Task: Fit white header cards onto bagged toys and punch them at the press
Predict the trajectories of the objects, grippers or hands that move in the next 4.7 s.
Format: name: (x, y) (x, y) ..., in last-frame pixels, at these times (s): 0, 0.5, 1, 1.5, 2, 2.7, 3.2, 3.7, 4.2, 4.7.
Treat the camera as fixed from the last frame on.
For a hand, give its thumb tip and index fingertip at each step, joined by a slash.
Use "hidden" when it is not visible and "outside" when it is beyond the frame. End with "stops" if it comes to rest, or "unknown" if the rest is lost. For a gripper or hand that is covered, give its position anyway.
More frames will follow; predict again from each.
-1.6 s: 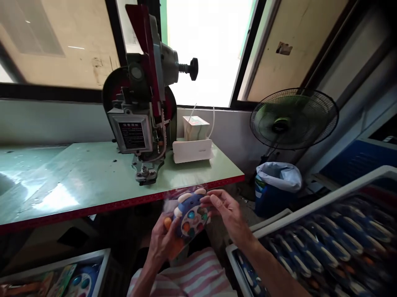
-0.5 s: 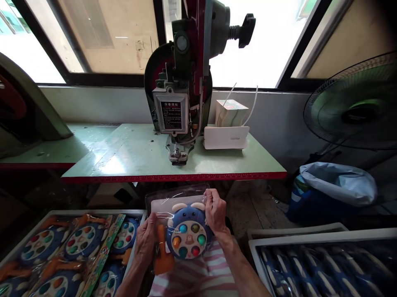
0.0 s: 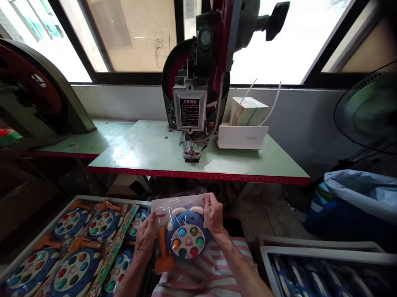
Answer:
bagged blue toy with orange hammer: (187, 236) (183, 236) (183, 236) (184, 235) (184, 236) (183, 237) (184, 236) (192, 213) (207, 179) (208, 177)
white header card with printed front: (176, 206) (169, 196) (174, 190) (173, 189) (175, 192) (173, 200) (175, 197) (187, 183) (206, 147) (206, 144)
left hand: (155, 214)/(163, 213) (148, 210)/(151, 201) (150, 208)/(151, 202) (147, 201)/(150, 201) (147, 202)/(151, 198) (144, 205)/(149, 206) (149, 209)/(152, 201) (163, 190)/(160, 189) (184, 144)/(179, 146) (185, 142)/(180, 144)
right hand: (205, 195)/(202, 202) (201, 192)/(199, 199) (201, 193)/(201, 194) (203, 190)/(204, 194) (203, 190)/(207, 187) (204, 193)/(200, 194) (202, 193)/(202, 189) (215, 181)/(220, 180) (230, 148)/(234, 150) (229, 146)/(234, 147)

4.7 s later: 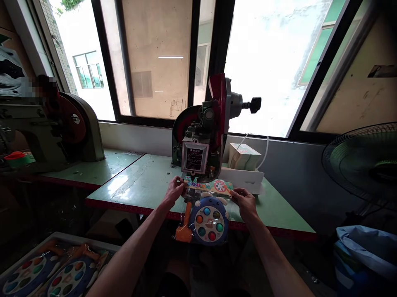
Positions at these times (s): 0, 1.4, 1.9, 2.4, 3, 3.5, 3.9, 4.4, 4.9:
bagged blue toy with orange hammer: (208, 222) (194, 218) (176, 218) (175, 220) (146, 286) outside outside outside outside
white header card with printed front: (208, 186) (189, 185) (172, 183) (171, 184) (154, 232) outside outside outside outside
left hand: (188, 181)/(183, 183) (179, 184)/(181, 189) (164, 187)/(165, 191) (164, 187)/(165, 191) outside outside unknown
right hand: (230, 189)/(234, 191) (212, 182)/(216, 183) (195, 193)/(191, 200) (194, 191)/(191, 198) (177, 238)/(177, 246) outside outside outside outside

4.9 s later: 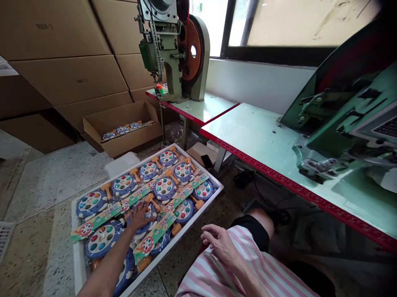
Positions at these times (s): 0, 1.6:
left hand: (154, 217)/(148, 204) (174, 194)/(170, 180)

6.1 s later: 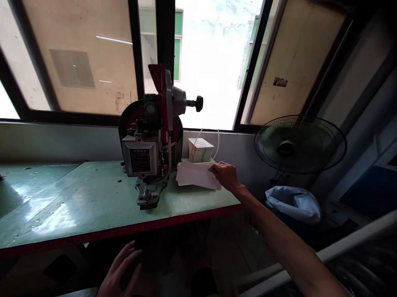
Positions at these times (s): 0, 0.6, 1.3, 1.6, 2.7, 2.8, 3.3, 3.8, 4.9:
white header card with printed front: (198, 175) (214, 264) (214, 261) (214, 260) (207, 286) (204, 286) (149, 279) (119, 285) (123, 256)
left hand: (141, 262)/(144, 247) (197, 256)/(200, 254) unknown
right hand: (211, 168)/(212, 172) (290, 232)/(289, 233) outside outside (199, 242)/(196, 250) (198, 244)/(194, 254) (191, 247)/(188, 246) (165, 255)/(161, 265) (163, 249)/(164, 251)

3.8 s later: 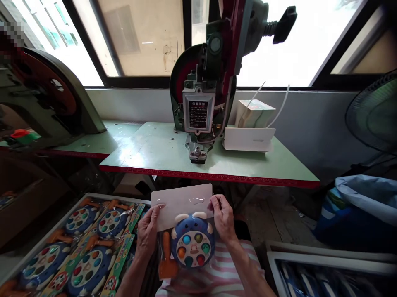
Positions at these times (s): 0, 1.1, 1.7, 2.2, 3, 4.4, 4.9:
bagged blue toy with orange hammer: (192, 243) (187, 241) (193, 237) (193, 239) (191, 242) (211, 188) (216, 178)
white header card with printed front: (182, 204) (183, 188) (184, 188) (183, 191) (183, 200) (209, 161) (214, 146)
left hand: (159, 208)/(163, 205) (157, 199)/(159, 198) (159, 199)/(159, 198) (156, 202)/(156, 196) (153, 204)/(157, 200) (185, 160)/(181, 161) (193, 142)/(186, 143)
right hand: (214, 197)/(210, 203) (212, 193)/(212, 195) (212, 189)/(214, 193) (212, 190)/(211, 182) (213, 194)/(212, 195) (235, 162)/(239, 163) (237, 148)/(242, 149)

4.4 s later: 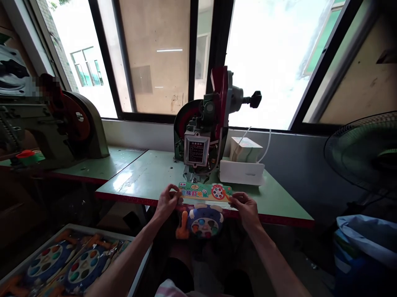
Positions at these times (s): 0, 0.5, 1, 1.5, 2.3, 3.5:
bagged blue toy with orange hammer: (205, 223) (210, 212) (212, 212) (195, 208) (195, 206) (171, 257)
white header card with printed front: (205, 193) (210, 178) (210, 178) (193, 174) (190, 175) (167, 206)
left hand: (183, 191)/(178, 192) (191, 174)/(185, 174) (191, 174)/(184, 174) (174, 174)/(167, 176) (182, 176)/(183, 180) (151, 214)/(149, 220)
right hand: (230, 196)/(233, 197) (231, 181)/(236, 183) (231, 180)/(235, 181) (214, 176)/(218, 177) (213, 176)/(211, 181) (182, 210)/(186, 223)

